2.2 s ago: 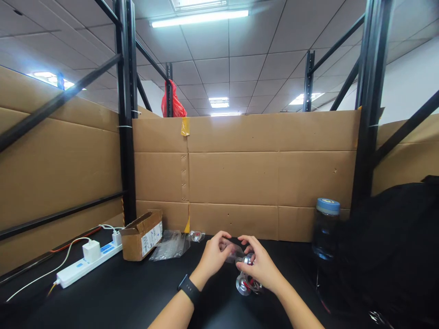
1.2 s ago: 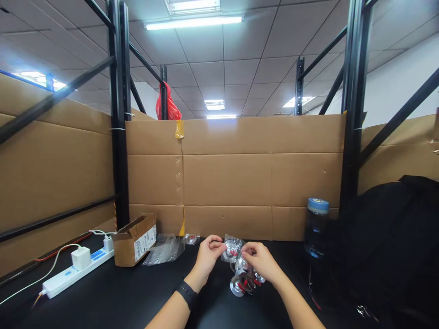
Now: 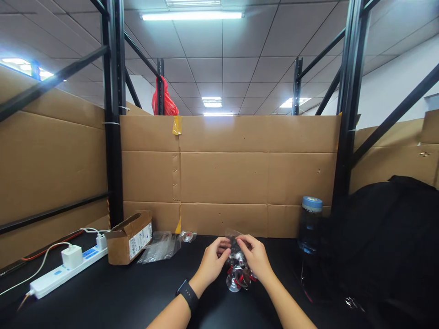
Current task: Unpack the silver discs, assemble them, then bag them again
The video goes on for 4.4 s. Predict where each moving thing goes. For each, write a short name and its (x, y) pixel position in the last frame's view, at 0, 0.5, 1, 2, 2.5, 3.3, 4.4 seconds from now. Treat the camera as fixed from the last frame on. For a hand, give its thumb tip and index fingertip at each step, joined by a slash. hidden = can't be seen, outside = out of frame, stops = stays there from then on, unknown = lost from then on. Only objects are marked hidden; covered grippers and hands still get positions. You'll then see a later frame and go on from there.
small clear plastic bag: (234, 244) (230, 246) (231, 254) (166, 219) hidden hidden hidden
small clear plastic bag: (188, 237) (188, 237) (188, 237) (188, 237) (193, 239) (200, 243) (224, 249)
silver disc: (187, 238) (187, 238) (187, 238) (187, 238) hidden hidden (224, 255)
left hand: (231, 249)/(231, 242) (226, 240)/(224, 238) (226, 242)/(225, 241) (159, 218)/(160, 217) (201, 237)/(200, 226) (200, 246)/(199, 236) (228, 241)/(224, 239)
right hand: (238, 239)/(235, 241) (232, 247)/(232, 239) (234, 244)/(235, 243) (244, 234)/(244, 233) (239, 236)/(240, 236) (231, 245)/(233, 246) (228, 254)/(226, 245)

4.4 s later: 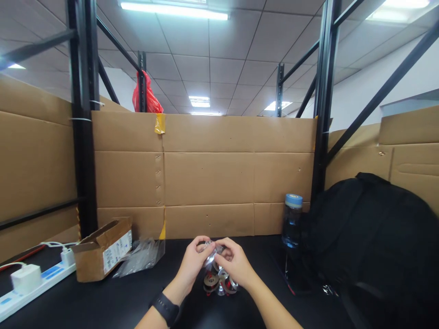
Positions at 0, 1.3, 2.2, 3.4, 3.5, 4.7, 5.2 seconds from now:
small clear plastic bag: (210, 252) (213, 257) (215, 251) (215, 247) (216, 244) (198, 239) (141, 246)
left hand: (214, 243)/(210, 241) (212, 248)/(207, 239) (214, 249)/(212, 247) (212, 243)/(213, 243) (211, 241)/(212, 241) (200, 239)/(203, 237) (136, 240)/(137, 240)
right hand: (215, 256)/(213, 248) (223, 267)/(215, 249) (218, 248)/(220, 249) (221, 243)/(222, 246) (223, 240)/(224, 246) (225, 239)/(220, 236) (221, 243)/(218, 242)

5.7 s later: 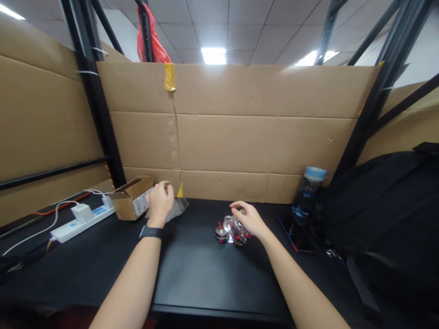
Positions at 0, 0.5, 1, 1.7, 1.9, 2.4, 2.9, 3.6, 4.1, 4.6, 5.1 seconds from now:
silver disc: hidden hidden (230, 218) (235, 207) (233, 209) (238, 205) (255, 214) (258, 216) (260, 218) hidden hidden
silver disc: hidden hidden hidden hidden hidden hidden hidden (234, 219) (233, 212) (235, 209) (255, 216)
small red stick: hidden hidden hidden (232, 205) (228, 207) (224, 207) hidden hidden hidden hidden hidden
small red stick: hidden hidden hidden hidden hidden hidden hidden hidden (231, 213) (221, 208) (207, 213)
left hand: (170, 186)/(170, 184) (220, 225)/(225, 224) (225, 214)/(227, 205) (225, 211)/(226, 209) (228, 212)/(228, 209) (219, 207)/(220, 211) (221, 218)/(222, 218) (229, 217)/(231, 218) (225, 211)/(226, 210) (217, 206)/(218, 209) (207, 212)/(207, 212)
right hand: (233, 210)/(230, 207) (236, 214)/(232, 209) (223, 226)/(222, 213) (233, 204)/(234, 200) (229, 211)/(231, 201) (234, 209)/(238, 198) (254, 212)/(255, 208) (230, 228)/(229, 209) (229, 218)/(231, 202) (233, 216)/(234, 203) (256, 220)/(255, 214)

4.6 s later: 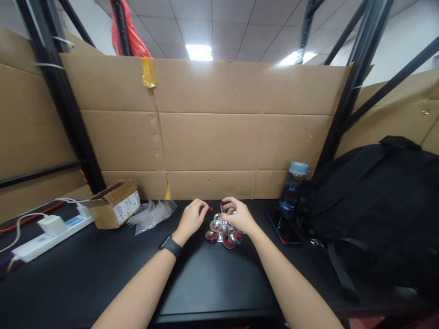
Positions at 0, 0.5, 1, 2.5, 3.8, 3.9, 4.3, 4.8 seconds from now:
silver disc: (224, 208) (245, 214) (246, 214) (246, 215) hidden hidden hidden hidden
silver disc: hidden hidden (215, 229) (221, 214) (247, 212) (246, 213) (250, 212) (250, 214)
silver disc: hidden hidden hidden (211, 235) (215, 239) (214, 238) (213, 225) (218, 215)
small red stick: (210, 208) (197, 215) hidden hidden hidden hidden hidden hidden
small red stick: hidden hidden hidden (218, 214) (195, 217) (195, 217) hidden hidden
small red stick: hidden hidden hidden (213, 237) (216, 241) (216, 240) (214, 231) (218, 214)
left hand: (207, 206)/(208, 209) (197, 214)/(197, 213) (214, 226)/(217, 228) (213, 214)/(216, 216) (214, 238)/(216, 239) (214, 238)/(215, 239) (209, 225)/(212, 227) (213, 215)/(211, 215)
right hand: (223, 215)/(223, 202) (246, 217)/(245, 211) (246, 213)/(245, 208) (216, 221)/(215, 207) (246, 218)/(243, 210) (244, 218)/(241, 212) (249, 213)/(247, 211) (212, 224)/(211, 209)

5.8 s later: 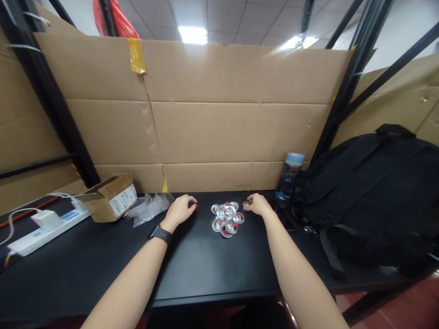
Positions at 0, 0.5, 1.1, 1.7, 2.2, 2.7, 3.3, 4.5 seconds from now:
silver disc: hidden (230, 208) (215, 205) (216, 204) (223, 196) (246, 202) hidden (248, 204)
silver disc: hidden hidden hidden hidden hidden hidden (234, 208) (215, 202)
small red stick: hidden hidden (218, 201) (214, 204) (205, 201) (195, 208) hidden hidden
left hand: (195, 205)/(196, 204) (199, 206)/(202, 204) (215, 206)/(215, 208) (211, 205)/(213, 209) (202, 199)/(202, 204) (191, 204)/(189, 210) (196, 205)/(193, 209) (211, 204)/(215, 205)
right hand: (244, 208)/(246, 201) (229, 214)/(224, 208) (215, 204)/(216, 203) (212, 215)/(210, 200) (221, 204)/(221, 193) (246, 206)/(245, 200) (233, 212)/(234, 211) (213, 213)/(212, 194)

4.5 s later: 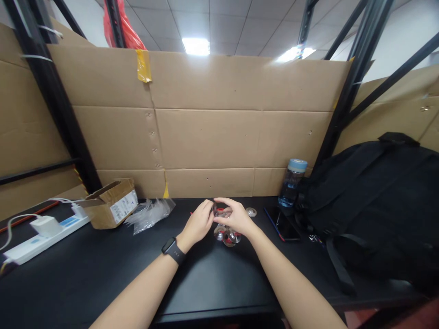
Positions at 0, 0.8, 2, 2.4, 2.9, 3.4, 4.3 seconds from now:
silver disc: (219, 209) (220, 213) (250, 210) (250, 210) (251, 211) (251, 212) hidden
silver disc: hidden hidden (241, 225) (240, 226) (236, 209) (223, 211) (238, 202)
small red stick: (223, 211) (224, 215) (196, 214) (196, 214) hidden hidden hidden
small red stick: hidden hidden hidden hidden (232, 209) (219, 210) (205, 209)
left hand: (214, 211)/(218, 212) (218, 212)/(217, 217) (192, 213)/(190, 216) (192, 212)/(190, 215) (211, 216)/(211, 218) (218, 213)/(217, 215) (201, 211)/(201, 212)
right hand: (216, 221)/(215, 200) (221, 221)/(217, 207) (249, 214)/(248, 207) (245, 225)/(242, 218) (232, 212)/(233, 211) (218, 214)/(219, 209) (235, 207)/(237, 200)

